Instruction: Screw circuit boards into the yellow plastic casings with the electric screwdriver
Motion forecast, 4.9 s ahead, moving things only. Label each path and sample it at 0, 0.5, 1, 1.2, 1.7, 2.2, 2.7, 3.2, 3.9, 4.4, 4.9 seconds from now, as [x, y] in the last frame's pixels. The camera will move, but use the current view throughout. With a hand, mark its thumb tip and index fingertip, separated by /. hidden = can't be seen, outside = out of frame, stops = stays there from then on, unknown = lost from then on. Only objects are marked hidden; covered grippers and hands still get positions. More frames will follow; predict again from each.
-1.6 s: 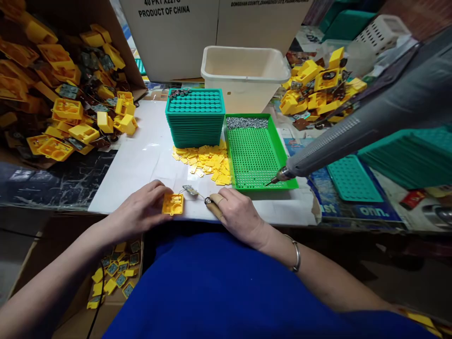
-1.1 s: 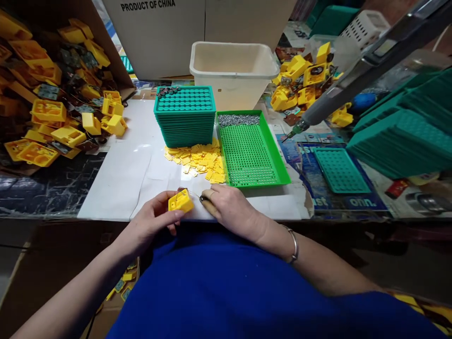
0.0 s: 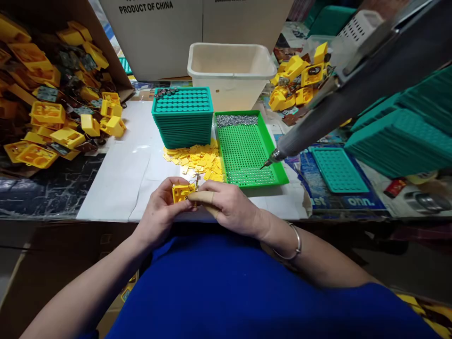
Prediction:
yellow plastic casing: [183, 194] [180, 200] [175, 194] [175, 193] [180, 193] [183, 192] [184, 192] [184, 196] [186, 194] [189, 196] [202, 193]
small wired circuit board: [196, 182] [198, 187] [200, 193] [201, 191] [194, 210] [190, 214] [185, 212] [188, 199] [188, 195] [188, 195] [201, 193]
grey electric screwdriver: [360, 89] [360, 89] [360, 89] [360, 89] [360, 89] [360, 89] [360, 89] [360, 89] [360, 89] [360, 89] [352, 83]
left hand: [198, 202]/[187, 186] [190, 205]/[189, 190] [187, 196]/[181, 182] [185, 198]/[179, 182] [186, 201]/[190, 183] [191, 195]/[191, 181] [190, 194]/[190, 181] [184, 197]/[196, 184] [189, 205]/[197, 183] [189, 194]/[196, 183] [201, 191]/[207, 184]
right hand: [201, 201]/[189, 200] [205, 204]/[188, 190] [204, 200]/[186, 186] [198, 198]/[193, 190] [193, 213]/[189, 209] [195, 214]/[190, 210] [197, 215]/[190, 213] [191, 197]/[188, 193] [189, 192]/[186, 188] [188, 192]/[192, 188] unknown

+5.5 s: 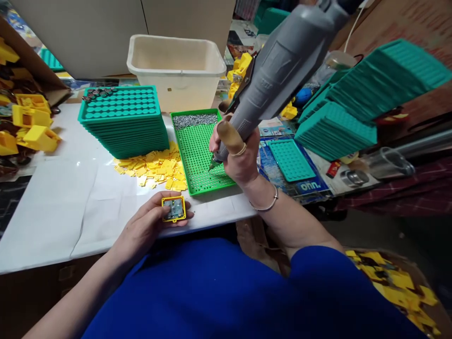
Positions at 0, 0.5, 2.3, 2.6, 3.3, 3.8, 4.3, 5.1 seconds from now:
yellow plastic casing: [174, 208] [174, 208] [119, 210] [122, 210] [124, 211] [119, 226] [128, 222] [128, 223]
grey electric screwdriver: [275, 80] [268, 88] [289, 51] stops
left hand: [173, 205]/[180, 196] [173, 203]/[180, 196] [119, 204]/[131, 205] [118, 200]/[136, 196] [113, 206]/[128, 195] [104, 217]/[120, 210] [115, 214]/[128, 207] [115, 218]/[130, 208]
right hand: [217, 127]/[209, 117] [214, 128]/[213, 134] [128, 162]/[96, 158] [112, 90]/[102, 97] [109, 101]/[106, 102] [102, 94]/[110, 101] [126, 97]/[115, 95] unknown

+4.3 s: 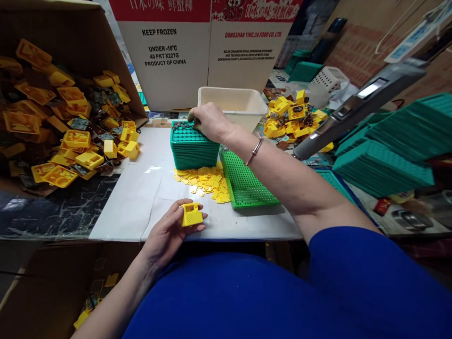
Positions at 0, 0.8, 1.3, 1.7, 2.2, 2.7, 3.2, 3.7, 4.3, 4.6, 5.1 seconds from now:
yellow plastic casing: [191, 215] [193, 215] [192, 206] [199, 204] [202, 202] [199, 212] [188, 223] [189, 214] [210, 211] stops
small flat yellow cover: hidden hidden hidden hidden hidden hidden hidden [196, 192] [222, 205] [222, 209] [224, 204]
silver button battery: hidden hidden hidden [197, 196] [201, 202] hidden hidden hidden hidden hidden [211, 207]
left hand: [184, 206]/[192, 203] [186, 208]/[194, 204] [197, 214]/[190, 190] [212, 214]/[200, 189] [211, 214]/[200, 189] [210, 222]/[203, 201] [190, 215]/[193, 211] [192, 209]/[191, 203] [213, 206]/[214, 201] [215, 205]/[216, 200] [217, 208]/[218, 200]

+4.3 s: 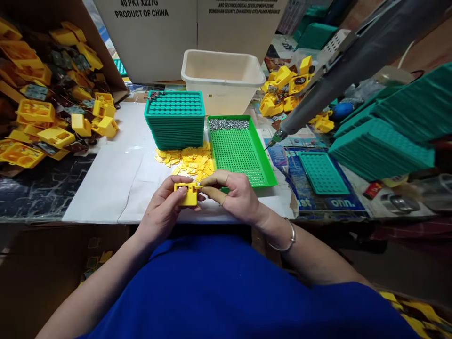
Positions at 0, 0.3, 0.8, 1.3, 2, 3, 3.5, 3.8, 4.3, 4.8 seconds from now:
yellow plastic casing: [186, 194] [187, 194] [188, 194] [188, 196] [184, 195] [178, 195] [148, 178] [141, 167] [131, 162] [133, 184]
small flat yellow cover: [200, 187] [200, 192] [202, 187] [201, 191] [199, 190] [191, 195] hidden hidden hidden hidden
silver button battery: hidden hidden [187, 190] [188, 191] [183, 190] [176, 192] [161, 183] [154, 178] [144, 172] [144, 172]
silver button battery: hidden hidden [184, 190] [183, 191] [179, 190] [173, 192] [159, 181] [152, 175] [143, 168] [143, 168]
left hand: [188, 189]/[191, 183] [190, 188]/[193, 182] [193, 191]/[196, 182] [193, 196]/[196, 184] [190, 194]/[190, 184] [183, 195]/[182, 184] [145, 177]/[145, 164] [143, 171]/[146, 160] [140, 169]/[132, 150] [134, 194]/[130, 169]
right hand: [202, 190]/[200, 191] [202, 195]/[199, 193] [206, 192]/[203, 189] [200, 192]/[200, 194] [202, 195]/[200, 194] [194, 198]/[191, 197] [185, 207]/[183, 204] [183, 211]/[181, 209] stops

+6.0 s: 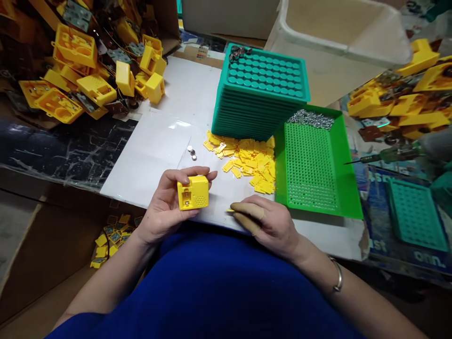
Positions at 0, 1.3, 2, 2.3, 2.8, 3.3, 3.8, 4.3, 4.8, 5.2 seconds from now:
yellow plastic casing: [193, 192] [168, 185] [158, 189] [154, 193] [172, 194] [178, 191] [181, 191] [184, 193] stops
small flat yellow cover: [230, 211] hidden [227, 193] stops
silver button battery: [194, 157] [194, 157] [194, 157] [194, 157] [195, 156] [187, 186] [190, 195] [194, 197] [199, 199] [192, 199]
left hand: [204, 211]/[188, 188] [174, 201]/[171, 167] [140, 179]/[152, 177] [143, 192]/[158, 178] [178, 203]/[164, 173] [190, 200]/[175, 173] [193, 200]/[177, 172] [197, 201]/[184, 176] [193, 199]/[184, 177] [194, 204]/[185, 178]
right hand: [236, 214]/[229, 210] [199, 170]/[197, 169] [193, 151]/[189, 152] [201, 146]/[193, 143] [199, 156]/[197, 160] [191, 187]/[187, 186] [195, 185]/[191, 183] [194, 187]/[193, 185] [203, 181]/[196, 184] [193, 195]/[192, 181]

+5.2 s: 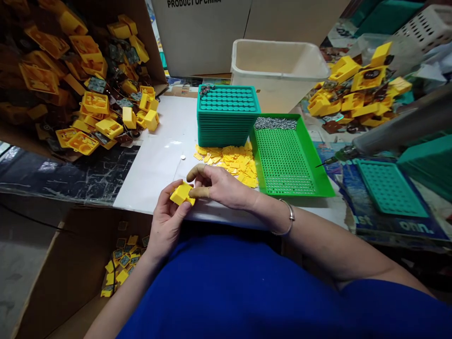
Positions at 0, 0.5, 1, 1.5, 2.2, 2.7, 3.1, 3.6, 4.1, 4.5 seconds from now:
yellow plastic casing: [182, 194] [175, 193] [175, 193] [178, 196] [200, 210] [203, 199] [205, 202] [186, 196] [201, 202] [210, 205]
silver button battery: [183, 157] [177, 154] [184, 192] hidden hidden hidden hidden hidden hidden hidden
left hand: [189, 200]/[181, 183] [177, 198]/[174, 182] [183, 199]/[172, 181] [180, 196]/[179, 180] [202, 203]/[206, 192] [205, 197]/[202, 193] [207, 196]/[204, 192] [189, 192]/[190, 181] [202, 195]/[205, 188] [214, 198]/[217, 191]
right hand: [189, 195]/[187, 185] [184, 156]/[180, 160] [186, 193]/[184, 191] [184, 199]/[186, 182] [206, 203]/[184, 176] [213, 220]/[211, 193] [211, 213]/[206, 194] [215, 196]/[217, 196] [220, 194]/[215, 190] [221, 201]/[219, 202]

